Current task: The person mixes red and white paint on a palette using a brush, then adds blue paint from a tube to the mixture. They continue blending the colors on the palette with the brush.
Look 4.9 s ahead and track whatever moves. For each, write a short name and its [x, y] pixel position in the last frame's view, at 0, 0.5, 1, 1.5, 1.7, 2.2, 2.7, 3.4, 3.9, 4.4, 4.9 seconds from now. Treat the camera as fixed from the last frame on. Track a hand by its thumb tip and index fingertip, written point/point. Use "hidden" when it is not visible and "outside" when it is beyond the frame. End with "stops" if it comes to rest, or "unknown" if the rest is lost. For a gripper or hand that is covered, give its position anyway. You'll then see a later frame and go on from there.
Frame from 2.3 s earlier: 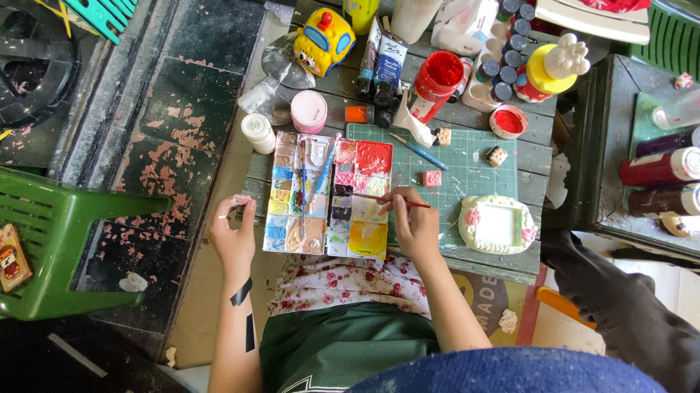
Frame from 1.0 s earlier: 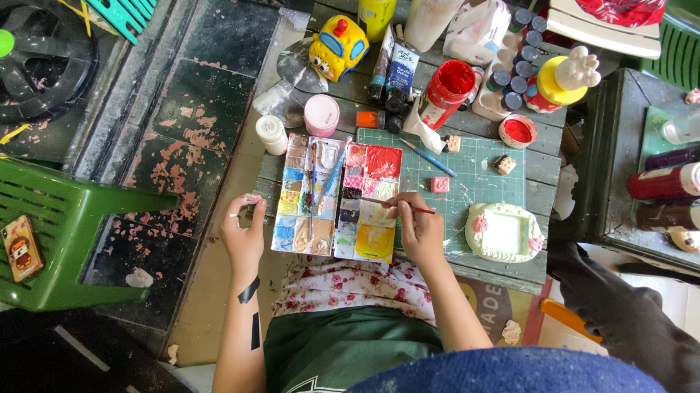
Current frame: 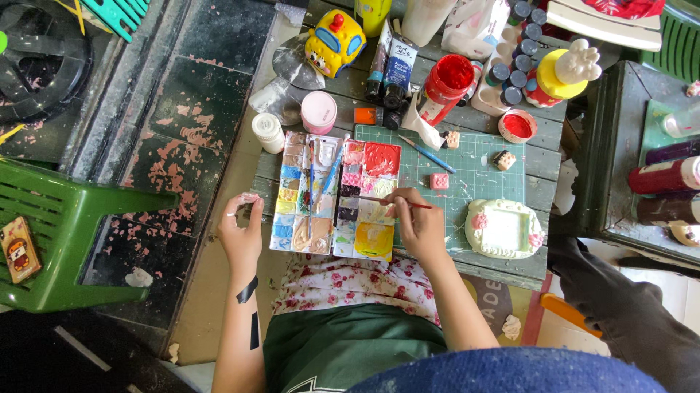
red-handled paintbrush: [394, 202] [398, 201] [395, 203] [396, 202] [394, 202] [401, 206] [400, 206] [397, 204] [398, 202] [436, 206] [518, 218]
left hand: [258, 200]/[253, 198] [258, 201]/[253, 199] [257, 200]/[251, 197] [256, 200]/[251, 197] [256, 201]/[251, 198] [255, 201]/[249, 198] [256, 201]/[252, 198] [257, 201]/[251, 198] [256, 201]/[251, 197] [248, 203]/[248, 199] [328, 142]/[327, 132]
right hand: [399, 196]/[391, 196] [407, 197]/[398, 197] [400, 197]/[392, 198] [403, 194]/[394, 198] [403, 197]/[393, 200] [410, 205]/[401, 204] [409, 203]/[399, 203] [404, 198]/[394, 200] [407, 198]/[397, 198] [462, 207]/[448, 207] [525, 221]/[528, 223]

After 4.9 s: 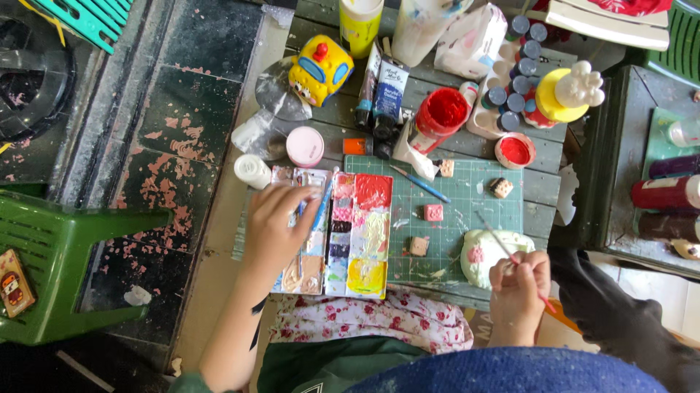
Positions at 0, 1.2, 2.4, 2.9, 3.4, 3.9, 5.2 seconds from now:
red-handled paintbrush: [516, 263] [588, 152] [491, 90] [527, 106] [491, 112] [481, 129] [568, 316]
white lid of red paint jar: [515, 151] [522, 151] [453, 115] [452, 111] [452, 116] [454, 125] [462, 138]
left hand: [316, 202]/[314, 192] [421, 152]/[406, 97] [464, 146]/[464, 73] [471, 144]/[457, 83] [469, 148]/[453, 95] [461, 162]/[489, 136] [425, 278]/[430, 257]
right hand: [523, 267]/[526, 268] [505, 159]/[557, 151] [446, 133]/[471, 94] [451, 142]/[494, 104] [437, 119]/[488, 105] [432, 137]/[491, 88] [571, 310]/[554, 311]

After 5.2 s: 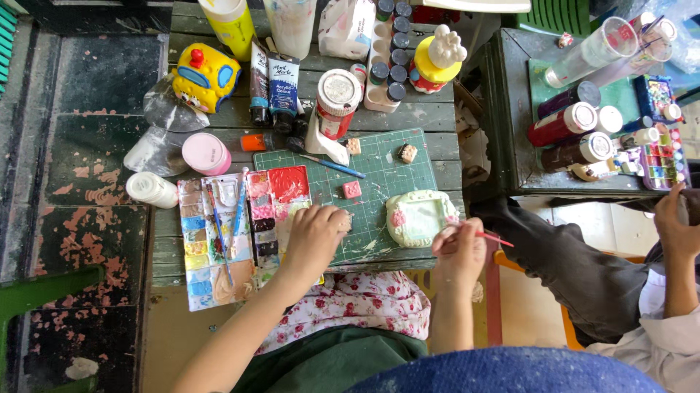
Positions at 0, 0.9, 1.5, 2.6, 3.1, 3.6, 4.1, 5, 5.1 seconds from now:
red-handled paintbrush: [472, 231] [416, 261] [419, 258] [416, 268] [427, 260] [456, 257] [429, 251] [421, 257] [430, 259]
small tan block with black side: [345, 222] [336, 295] [336, 296] [341, 295] [339, 293] [354, 247] [344, 248] stops
black paint tube cap: [283, 123] [283, 123] [283, 123] [283, 123] [283, 123] [283, 123] [283, 123] [261, 117] [259, 116]
left hand: [345, 235]/[345, 214] [329, 312]/[327, 282] [331, 310]/[330, 280] [333, 316]/[330, 288] [334, 314]/[329, 288] [358, 259]/[345, 230] [307, 255]/[292, 237] [291, 124]/[269, 112] [294, 123]/[270, 104]
right hand: [473, 224]/[461, 230] [419, 256]/[409, 259] [421, 252]/[414, 258] [412, 264]/[406, 267] [435, 249]/[429, 254] [452, 253]/[448, 248] [420, 246]/[420, 242] [408, 259]/[401, 255] [418, 260]/[411, 255]

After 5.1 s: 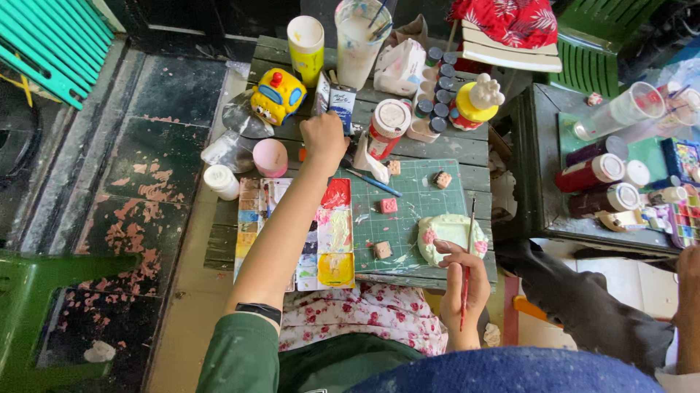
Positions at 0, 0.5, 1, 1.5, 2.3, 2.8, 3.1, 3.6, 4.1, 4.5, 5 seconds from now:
red-handled paintbrush: [467, 263] [464, 268] [493, 254] [502, 244] [471, 200] [448, 189] [481, 196] [496, 208] [353, 197] [332, 188] [330, 192]
blue and white acrylic paint tube: [341, 109] [337, 110] [447, 250] [454, 250] [431, 237] [425, 234] [438, 209] [448, 209] [329, 210] [313, 207] [311, 211]
black paint tube cap: [323, 127] [313, 120] [394, 268] [407, 277] [393, 272] [373, 273] [375, 240] [381, 225] [375, 229] stops
left hand: [351, 135]/[333, 116] [338, 120]/[324, 103] [405, 280]/[396, 266] [416, 293]/[404, 260] [389, 251]/[413, 292] [388, 284]/[401, 279] [382, 253]/[377, 228] [390, 232]/[373, 207] [325, 235]/[319, 217] [313, 225]/[304, 215] [312, 222]/[302, 220]
right hand: [456, 263]/[449, 259] [452, 265]/[446, 261] [481, 250]/[483, 237] [500, 229]/[490, 233] [492, 207]/[471, 197] [480, 200]/[452, 175] [461, 191]/[475, 193] [471, 192]/[491, 206] [306, 203]/[344, 192] [299, 209]/[329, 190] [297, 210]/[327, 196]

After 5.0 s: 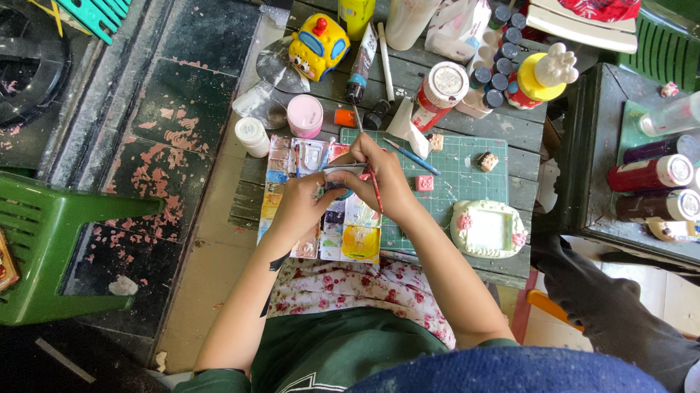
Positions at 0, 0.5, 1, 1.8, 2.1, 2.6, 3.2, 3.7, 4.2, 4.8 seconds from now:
red-handled paintbrush: [369, 160] [367, 157] [355, 163] [343, 159] [346, 157] [350, 160] [409, 175] [390, 218] [386, 209] [387, 208]
blue and white acrylic paint tube: [342, 178] [340, 178] [331, 180] [322, 178] [326, 178] [329, 181] [292, 184] [247, 201] [244, 202] [242, 204]
left hand: [343, 190]/[332, 186] [339, 200]/[329, 181] [335, 204]/[322, 187] [332, 200]/[308, 190] [339, 200]/[316, 189] [343, 198]/[324, 187] [321, 206]/[308, 190] [292, 214]/[280, 204] [288, 214]/[274, 202] [287, 214]/[273, 204]
right hand: [330, 175]/[365, 164] [329, 173]/[364, 162] [321, 180]/[353, 166] [314, 181]/[341, 162] [316, 184]/[344, 163] [320, 186]/[349, 163] [417, 166]/[398, 161] [386, 214]/[387, 216] [381, 204]/[380, 206] [380, 204]/[376, 206]

